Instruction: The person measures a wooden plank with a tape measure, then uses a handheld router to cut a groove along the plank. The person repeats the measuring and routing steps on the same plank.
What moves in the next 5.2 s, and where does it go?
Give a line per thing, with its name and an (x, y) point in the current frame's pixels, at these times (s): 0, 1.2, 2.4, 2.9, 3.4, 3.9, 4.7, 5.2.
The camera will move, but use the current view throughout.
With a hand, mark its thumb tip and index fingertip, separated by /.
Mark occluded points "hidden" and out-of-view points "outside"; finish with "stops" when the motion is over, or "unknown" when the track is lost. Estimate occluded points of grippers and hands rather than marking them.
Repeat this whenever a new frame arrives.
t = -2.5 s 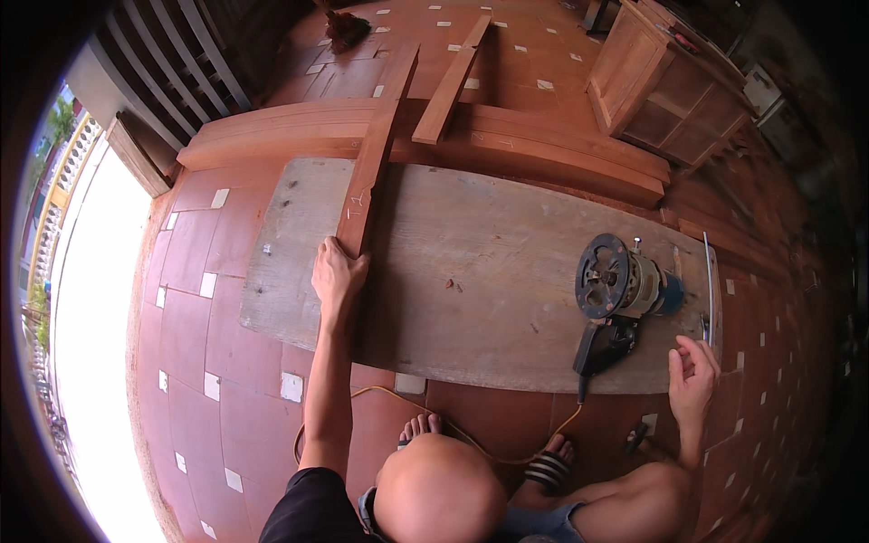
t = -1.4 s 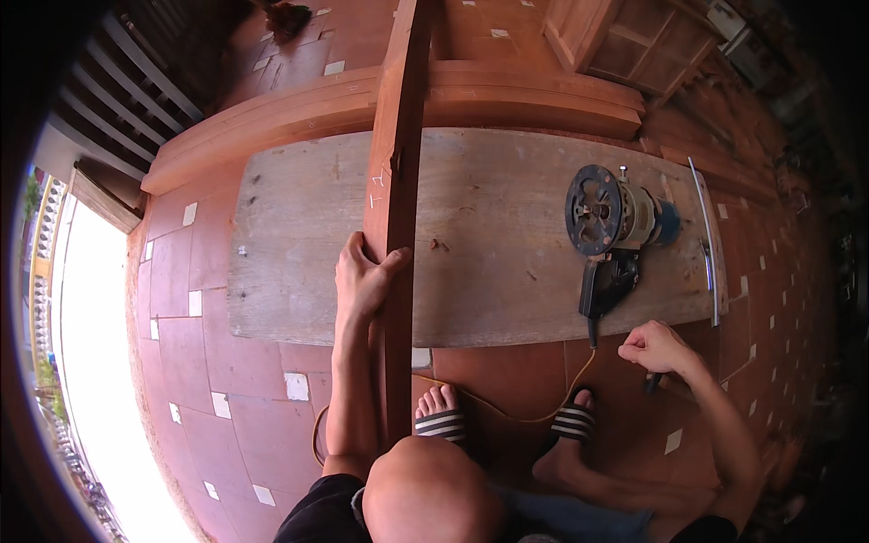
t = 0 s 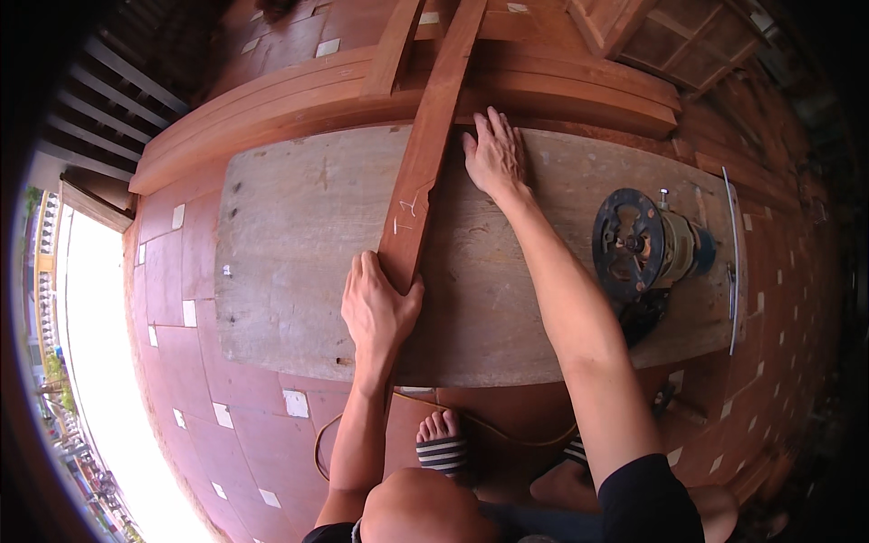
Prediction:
long reddish wooden plank with chalk marks: (407, 210) (399, 214) (397, 201) (370, 295) stops
blue handheld router with black handle: (652, 252) (648, 236) (518, 172) (443, 160) (439, 154) (440, 145) stops
left hand: (412, 278)/(378, 270) (403, 273)/(371, 248) (362, 175)/(371, 192) (398, 193)/(387, 182) (414, 187)/(390, 186) (417, 172)/(396, 169) stops
right hand: (461, 142)/(473, 118) (673, 287)/(657, 275) (549, 254)/(556, 222) (472, 260)/(473, 232) (491, 241)/(490, 226) (504, 207)/(503, 192) (504, 197)/(503, 184) (499, 200)/(498, 187)

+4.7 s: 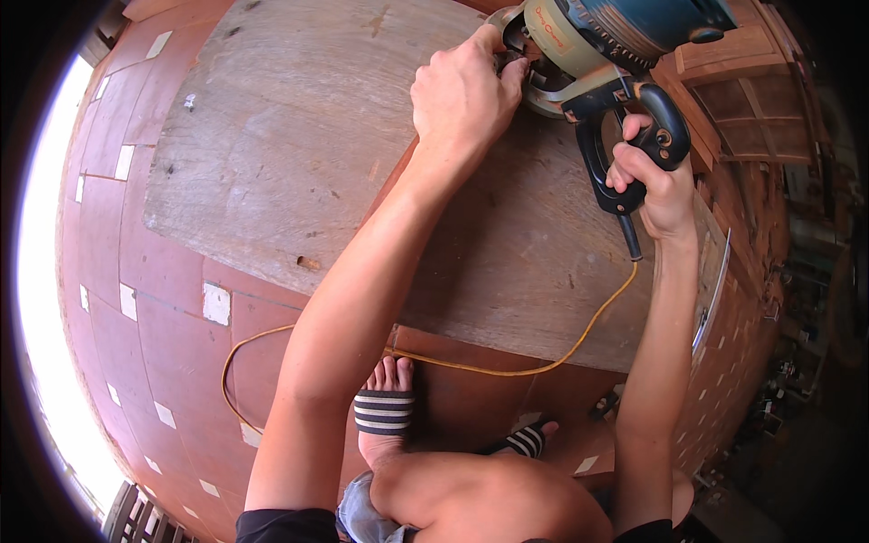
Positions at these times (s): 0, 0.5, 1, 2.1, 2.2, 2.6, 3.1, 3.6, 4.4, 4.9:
blue handheld router with black handle: (591, 52) (589, 51) (585, 47) (578, 51) (577, 53) (582, 57) (583, 52) (578, 36) (574, 47) (571, 62)
left hand: (529, 64)/(497, 52) (527, 62)/(494, 54) (528, 58)/(486, 47) (513, 63)/(466, 35) (512, 64)/(467, 36) (513, 71)/(471, 43) (511, 63)/(476, 41) (510, 68)/(479, 48) (512, 62)/(478, 55) (512, 70)/(469, 59)
right hand: (619, 147)/(623, 134) (615, 147)/(619, 134) (610, 145)/(612, 131) (601, 157)/(605, 142) (599, 157)/(603, 140) (601, 161)/(604, 143) (613, 152)/(615, 135) (620, 149)/(621, 131) (603, 148)/(606, 134) (598, 157)/(602, 142)

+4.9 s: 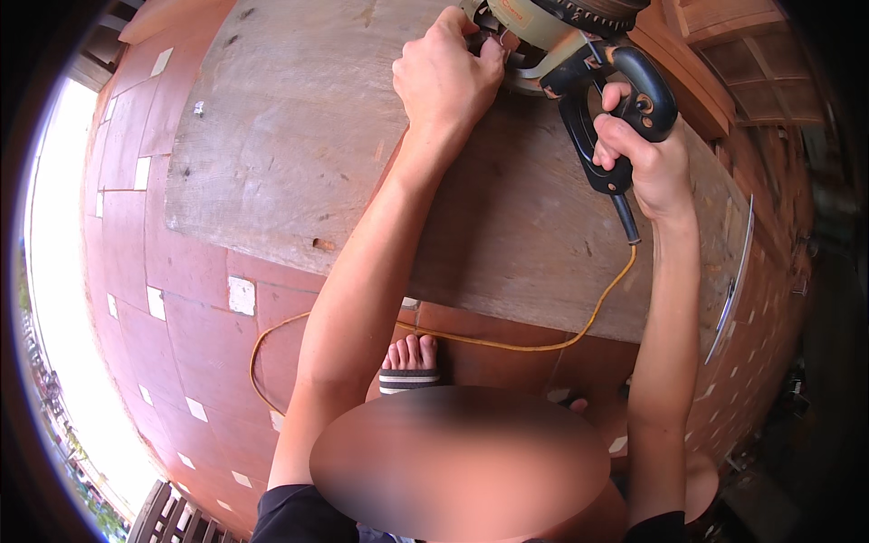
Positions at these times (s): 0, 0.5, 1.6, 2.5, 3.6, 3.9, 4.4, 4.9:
blue handheld router with black handle: (559, 27) (569, 12) (563, 21) (544, 49) (569, 7) (569, 3) (563, 11) (586, 16)
left hand: (503, 42)/(460, 36) (497, 26)/(479, 10) (496, 29)/(465, 34) (488, 48)/(451, 42) (499, 30)/(471, 31) (506, 36)/(473, 34) (502, 39)/(465, 36) (528, 55)/(497, 47)
right hand: (597, 118)/(600, 103) (614, 102)/(614, 89) (607, 104)/(607, 92) (595, 125)/(597, 112) (609, 104)/(611, 89) (615, 103)/(617, 89) (605, 107)/(606, 92) (638, 104)/(640, 87)

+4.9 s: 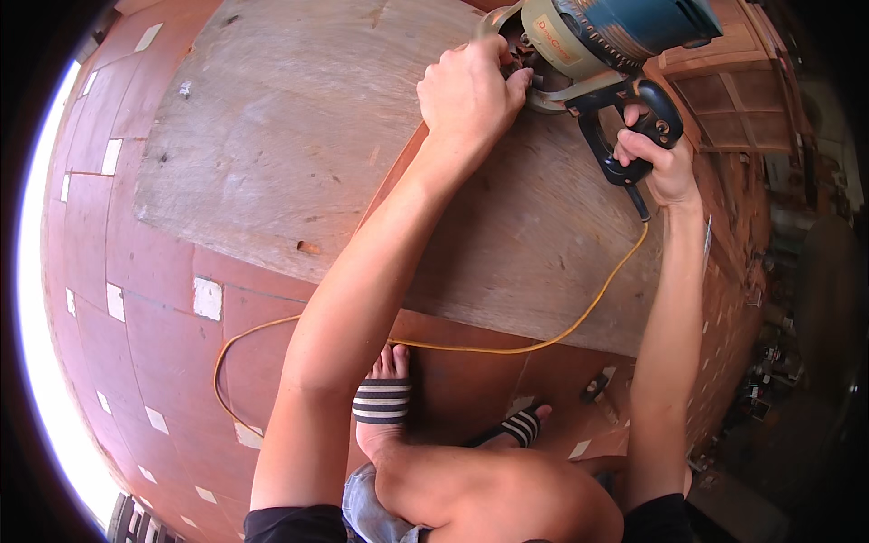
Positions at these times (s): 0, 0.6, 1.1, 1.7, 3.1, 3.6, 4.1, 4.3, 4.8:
blue handheld router with black handle: (591, 46) (591, 41) (588, 37) (579, 36) (594, 40) (590, 38) (581, 42) (575, 47) (569, 57)
left hand: (530, 75)/(500, 63) (533, 73)/(502, 62) (526, 63)/(500, 56) (516, 55)/(490, 45) (537, 78)/(507, 65) (527, 65)/(500, 59) (529, 52)/(491, 48) (525, 51)/(483, 46) (513, 46)/(476, 38)
right hand: (626, 130)/(629, 116) (628, 126)/(631, 113) (625, 126)/(628, 112) (615, 126)/(620, 116) (633, 122)/(635, 107) (626, 125)/(629, 108) (616, 124)/(621, 111) (612, 124)/(616, 113) (604, 122)/(607, 108)

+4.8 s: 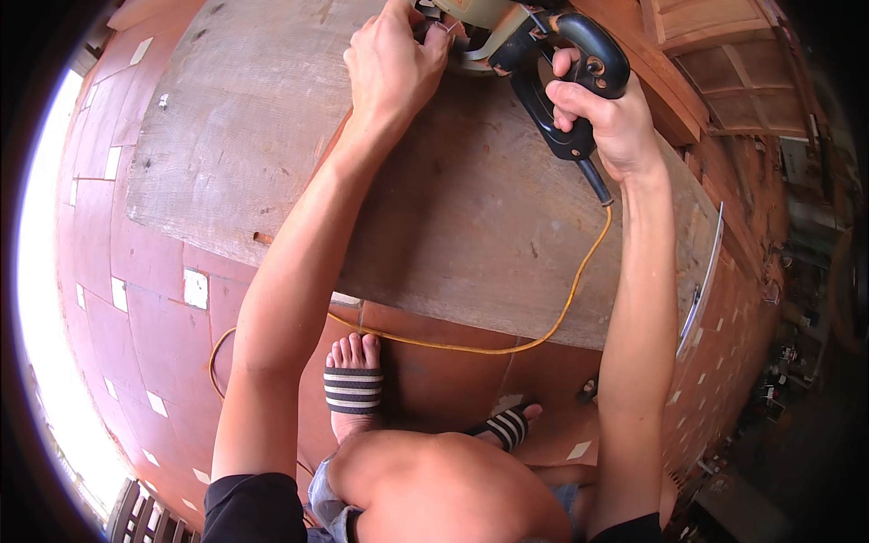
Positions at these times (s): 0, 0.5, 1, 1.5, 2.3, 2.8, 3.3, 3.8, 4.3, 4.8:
blue handheld router with black handle: (505, 24) (503, 29) (511, 40) (516, 37) (485, 13) (484, 14) (492, 13) (487, 21) (490, 30) (494, 30)

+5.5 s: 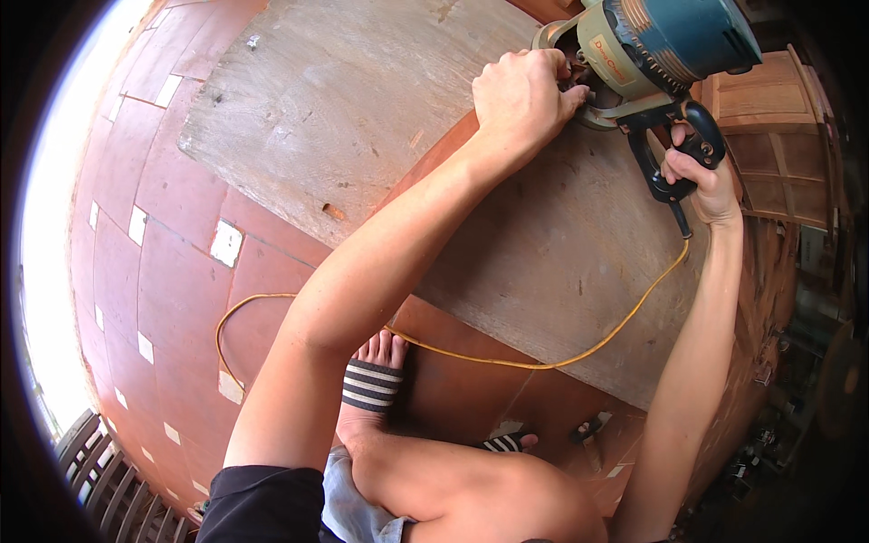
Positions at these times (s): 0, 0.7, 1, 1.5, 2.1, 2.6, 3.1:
blue handheld router with black handle: (641, 65) (644, 55) (644, 52) (623, 53) (605, 50) (606, 58) (607, 64)
left hand: (584, 92)/(557, 76) (577, 83)/(555, 72) (570, 75)/(548, 67) (561, 64)/(533, 52) (541, 58)/(520, 48) (540, 61)/(523, 50) (547, 69)/(521, 62)
right hand: (672, 154)/(674, 135) (668, 153)/(671, 134) (665, 150)/(668, 133) (650, 147)/(654, 137) (639, 147)/(641, 136) (634, 153)/(634, 133) (638, 169)/(634, 148)

